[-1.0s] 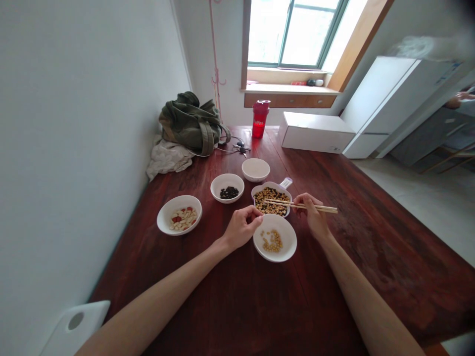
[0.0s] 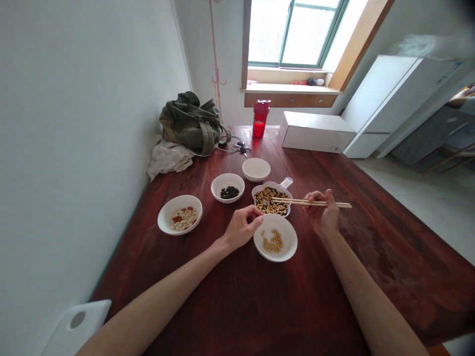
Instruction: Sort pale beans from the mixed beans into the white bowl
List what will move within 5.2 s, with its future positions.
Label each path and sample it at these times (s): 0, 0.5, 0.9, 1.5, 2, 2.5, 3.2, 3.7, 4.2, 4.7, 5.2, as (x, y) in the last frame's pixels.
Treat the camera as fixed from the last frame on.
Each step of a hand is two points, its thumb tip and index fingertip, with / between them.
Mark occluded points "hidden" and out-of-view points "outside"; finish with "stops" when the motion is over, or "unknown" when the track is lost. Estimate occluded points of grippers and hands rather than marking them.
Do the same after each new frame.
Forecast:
pair of wooden chopsticks: (311, 203) (307, 206) (303, 208) (300, 208) (300, 207) (299, 207) (307, 207) (297, 214) (302, 222) (298, 224) (293, 224)
right hand: (329, 189)/(311, 203) (323, 193)/(300, 206) (314, 197)/(296, 209) (314, 196)/(293, 207) (314, 196)/(294, 207) (306, 196)/(292, 207) (322, 191)/(309, 208) (294, 204)/(294, 212) (301, 211)/(299, 224) (286, 215)/(289, 231) (290, 211)/(291, 229)

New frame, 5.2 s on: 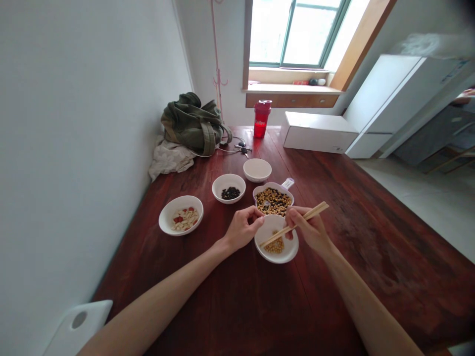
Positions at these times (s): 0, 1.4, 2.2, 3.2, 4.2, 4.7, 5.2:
pair of wooden chopsticks: (295, 225) (302, 205) (306, 204) (300, 206) (300, 207) (306, 203) (301, 206)
right hand: (291, 212)/(293, 230) (300, 197)/(295, 204) (304, 195)/(299, 203) (299, 197)/(295, 204) (297, 198)/(293, 205) (306, 193)/(302, 202) (300, 197)/(297, 204)

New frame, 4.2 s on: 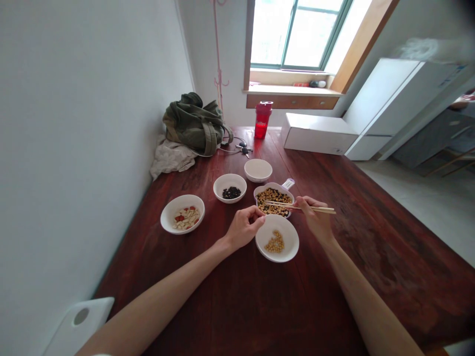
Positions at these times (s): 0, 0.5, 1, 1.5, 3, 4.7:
right hand: (297, 198)/(293, 205) (307, 194)/(302, 202) (300, 197)/(297, 204) stops

